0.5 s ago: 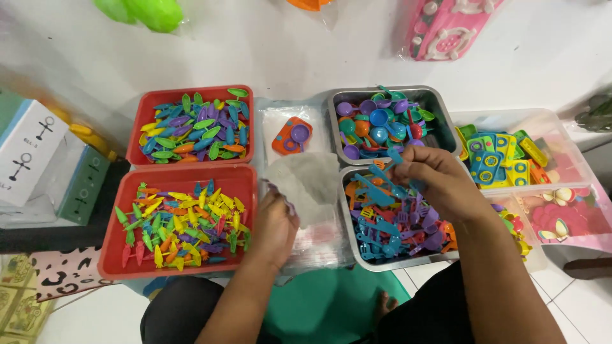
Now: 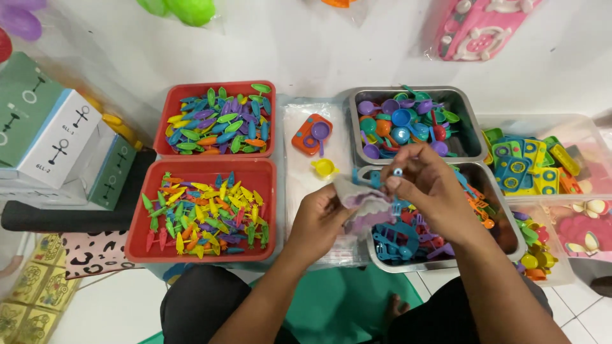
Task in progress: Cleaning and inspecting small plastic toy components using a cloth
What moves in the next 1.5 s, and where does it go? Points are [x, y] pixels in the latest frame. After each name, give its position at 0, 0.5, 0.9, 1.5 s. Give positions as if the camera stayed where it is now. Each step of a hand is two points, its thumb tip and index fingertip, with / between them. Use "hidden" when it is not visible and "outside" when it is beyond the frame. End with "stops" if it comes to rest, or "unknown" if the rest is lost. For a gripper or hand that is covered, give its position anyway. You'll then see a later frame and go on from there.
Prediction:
pale gray-purple cloth: [363, 204] [372, 217] [373, 216] [364, 209]
blue plastic toy utensil: [373, 178] [374, 199] [372, 214] [369, 237]
left hand: [365, 208]/[363, 200] [366, 216]/[366, 214] [367, 212]/[367, 218] [359, 202]/[363, 207]
right hand: [387, 184]/[391, 162] [374, 197]/[372, 187] [372, 200]/[367, 192] [379, 206]/[359, 197]

